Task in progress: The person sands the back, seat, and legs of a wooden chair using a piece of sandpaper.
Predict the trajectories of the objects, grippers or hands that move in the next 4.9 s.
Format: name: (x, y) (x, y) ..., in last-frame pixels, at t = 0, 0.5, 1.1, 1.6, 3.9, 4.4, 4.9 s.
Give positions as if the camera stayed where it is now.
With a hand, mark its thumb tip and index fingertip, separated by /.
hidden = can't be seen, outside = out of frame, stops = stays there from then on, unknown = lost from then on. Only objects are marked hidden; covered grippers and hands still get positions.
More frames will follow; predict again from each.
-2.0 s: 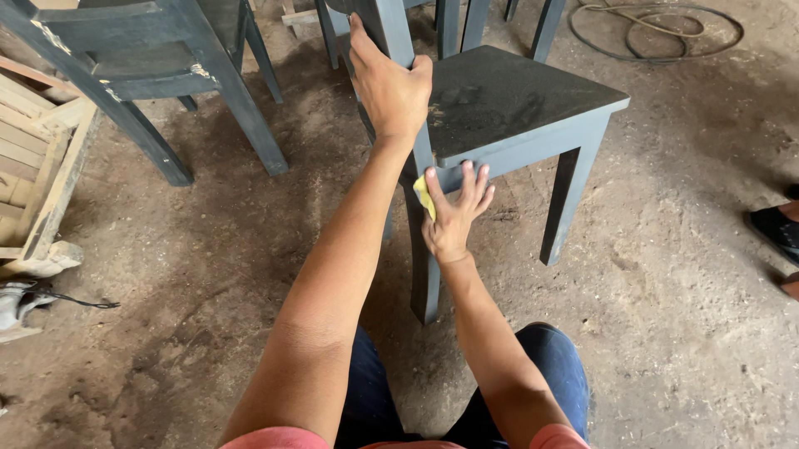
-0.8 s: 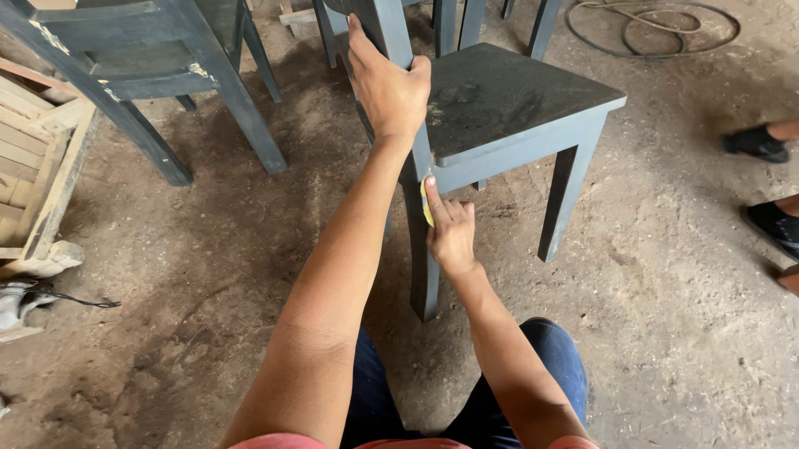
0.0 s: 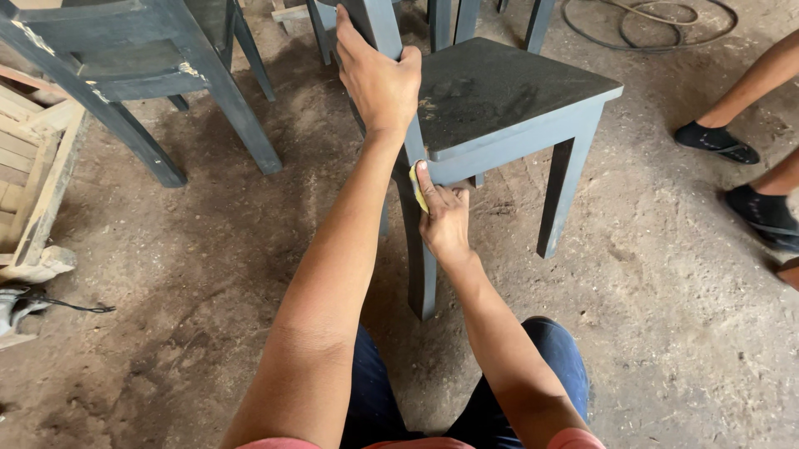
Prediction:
folded yellow sandpaper: (418, 188) (419, 198) (419, 202) (415, 184) (431, 289) (451, 302) (443, 261)
right hand: (435, 205)/(426, 166) (437, 211)/(425, 169) (435, 213)/(424, 173) (434, 205)/(424, 165) (436, 291)/(429, 276) (446, 295)/(440, 286) (450, 256)/(444, 252)

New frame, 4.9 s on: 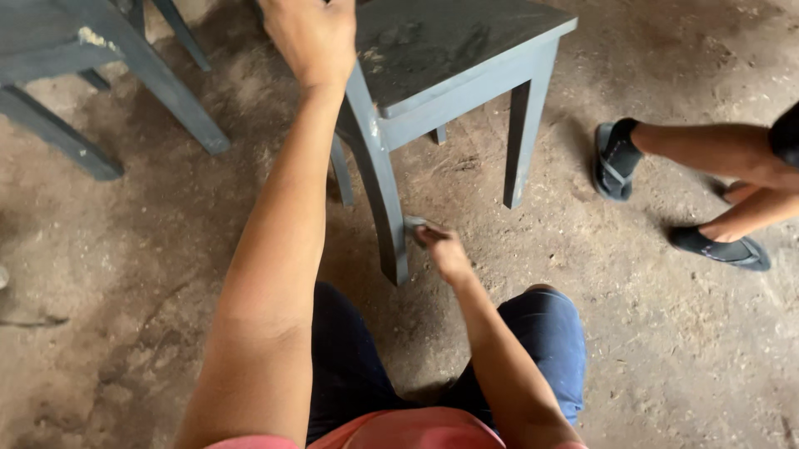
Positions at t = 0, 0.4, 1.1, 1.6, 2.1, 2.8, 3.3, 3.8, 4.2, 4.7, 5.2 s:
dark gray wooden chair: (437, 52) (436, 39) (435, 35) (436, 37) (435, 37) (431, 40) stops
folded yellow sandpaper: (417, 229) (508, 73) (445, 119) (467, 104) (430, 124) (369, 155) (360, 163) (369, 164) (355, 152) (365, 169) (362, 156)
left hand: outside outside outside outside (330, 1)/outside (327, 1)/outside outside outside outside stops
right hand: (424, 223)/(417, 220) (518, 72)/(525, 42) (453, 114)/(438, 118) (478, 97)/(463, 94) (435, 147)/(427, 115) (383, 154)/(373, 129) (382, 169)/(366, 138) (383, 170)/(372, 141) (377, 155)/(364, 127) (386, 167)/(369, 137) (384, 161)/(366, 132)

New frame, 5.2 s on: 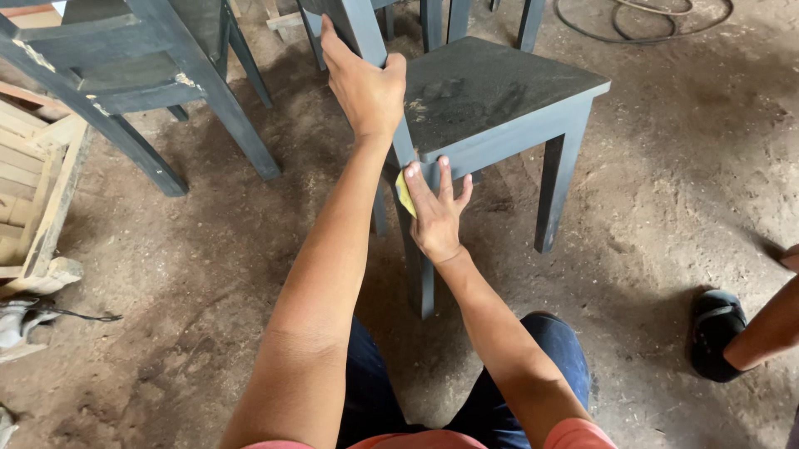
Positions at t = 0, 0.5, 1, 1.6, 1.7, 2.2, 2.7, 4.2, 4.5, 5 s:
dark gray wooden chair: (477, 97) (476, 95) (477, 95) (476, 96) (477, 95) (475, 94) (477, 93) (471, 98) (479, 94) (478, 127)
folded yellow sandpaper: (404, 192) (407, 204) (401, 188) (402, 191) (402, 197) (400, 198) (438, 171) (442, 243) (439, 249) (487, 235)
left hand: (390, 55)/(320, 15) (390, 56)/(319, 17) (392, 56)/(322, 16) (390, 57)/(323, 18) (390, 56)/(322, 17) (389, 55)/(322, 18) (391, 56)/(324, 18) (384, 61)/(316, 21) (386, 55)/(319, 13) (399, 138)/(325, 92)
right hand: (424, 198)/(411, 171) (425, 210)/(417, 179) (424, 199)/(414, 167) (419, 198)/(415, 168) (419, 205)/(415, 175) (416, 209)/(413, 177) (447, 168)/(444, 163) (451, 248)/(447, 223) (448, 259)/(441, 233) (493, 249)/(488, 224)

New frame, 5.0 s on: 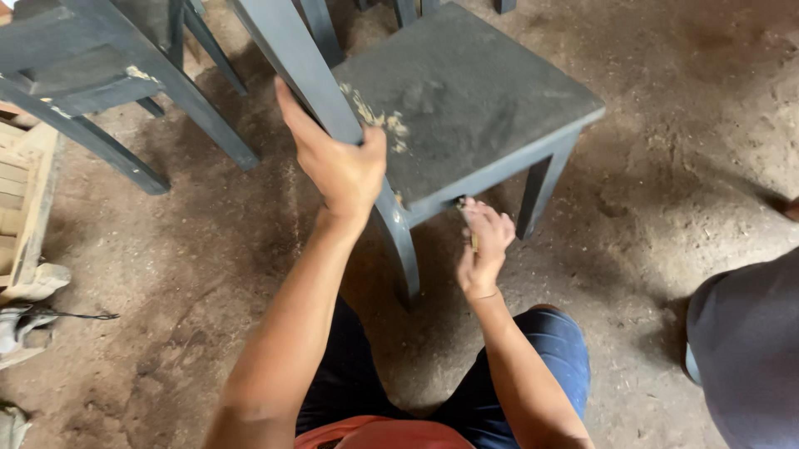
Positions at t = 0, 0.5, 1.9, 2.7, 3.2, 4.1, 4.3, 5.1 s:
dark gray wooden chair: (449, 110) (387, 144) (394, 80) (396, 49) (397, 36) (386, 39) (393, 43) (388, 23)
folded yellow sandpaper: (468, 222) (552, 203) (523, 121) (469, 222) (483, 93) (492, 93) (472, 179) (476, 208)
left hand: (364, 125)/(272, 79) (257, 160)/(221, 123) (393, 118)/(388, 74) (342, 49)/(310, 40) (342, 45)/(315, 45) (337, 50)/(315, 51) (338, 45)/(316, 48) (333, 35)/(309, 43)
right hand: (475, 236)/(468, 211) (551, 208)/(555, 194) (520, 128)/(511, 121) (471, 240)/(480, 209) (495, 119)/(502, 70) (500, 107)/(497, 73) (480, 193)/(489, 160) (479, 221)/(483, 198)

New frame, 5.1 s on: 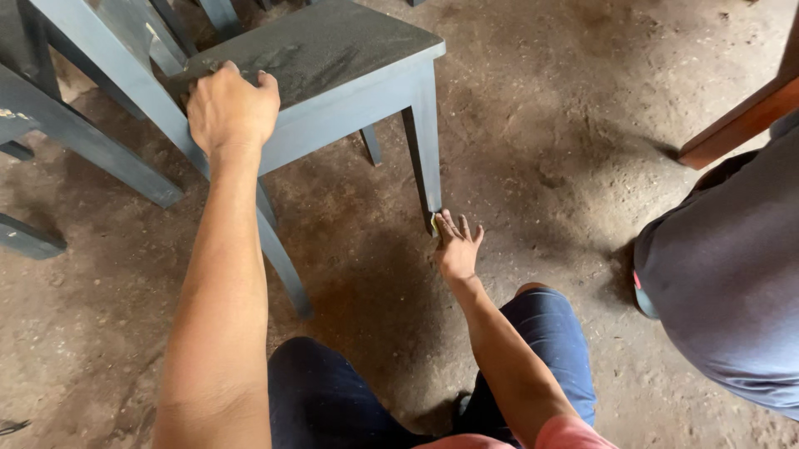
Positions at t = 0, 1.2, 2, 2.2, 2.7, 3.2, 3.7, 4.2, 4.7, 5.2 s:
dark gray wooden chair: (318, 60) (301, 67) (304, 66) (309, 73) (308, 70) (311, 70) (317, 71) (312, 86) (313, 90) (328, 153)
folded yellow sandpaper: (436, 223) (410, 133) (408, 132) (422, 195) (416, 177) (427, 149) (394, 166) (345, 175) (413, 112) (375, 174)
left hand: (264, 77)/(240, 88) (258, 87)/(238, 84) (257, 85)/(246, 86) (247, 79)/(237, 88) (255, 87)/(244, 90) (260, 86)/(247, 92) (266, 94)/(253, 99) (276, 101)/(267, 108) (290, 120)/(280, 127) (338, 212)/(322, 213)
right hand: (441, 235)/(440, 212) (442, 175)/(434, 161) (428, 153)/(405, 125) (435, 213)/(410, 190) (429, 211)/(416, 192) (432, 160)/(434, 135) (412, 175)/(405, 158) (340, 165)/(332, 164) (404, 119)/(397, 107) (380, 181)/(374, 172)

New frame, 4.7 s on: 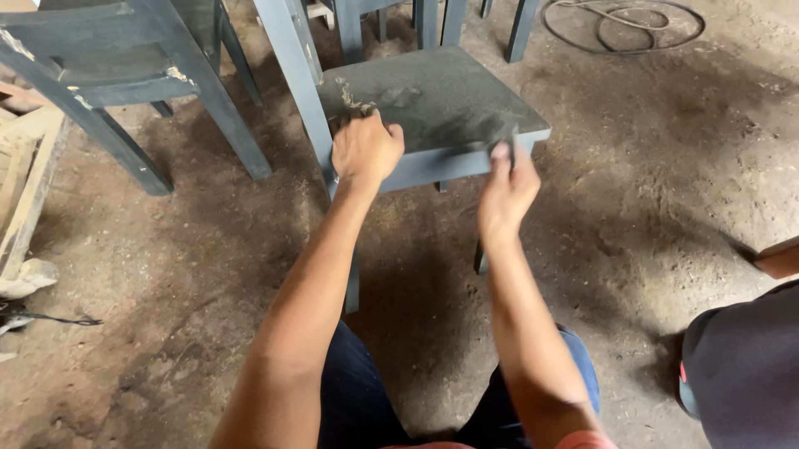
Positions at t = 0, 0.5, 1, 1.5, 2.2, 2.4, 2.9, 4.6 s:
dark gray wooden chair: (418, 105) (415, 164) (403, 175) (398, 201) (370, 229) (369, 239) (385, 219) (382, 124)
folded yellow sandpaper: (509, 145) (453, 192) (493, 165) (487, 227) (474, 132) (489, 146) (521, 187) (331, 207)
left hand: (391, 127)/(378, 131) (411, 219)/(396, 216) (342, 253)/(284, 234) (263, 202)/(231, 185) (335, 302)/(298, 303) (331, 298)/(319, 300) (314, 243)/(315, 247) (339, 141)/(307, 101)
right hand: (501, 149)/(495, 136) (456, 200)/(452, 190) (501, 178)/(504, 174) (490, 241)/(497, 221) (477, 142)/(483, 147) (488, 153)/(497, 164) (520, 200)/(530, 206) (348, 207)/(352, 181)

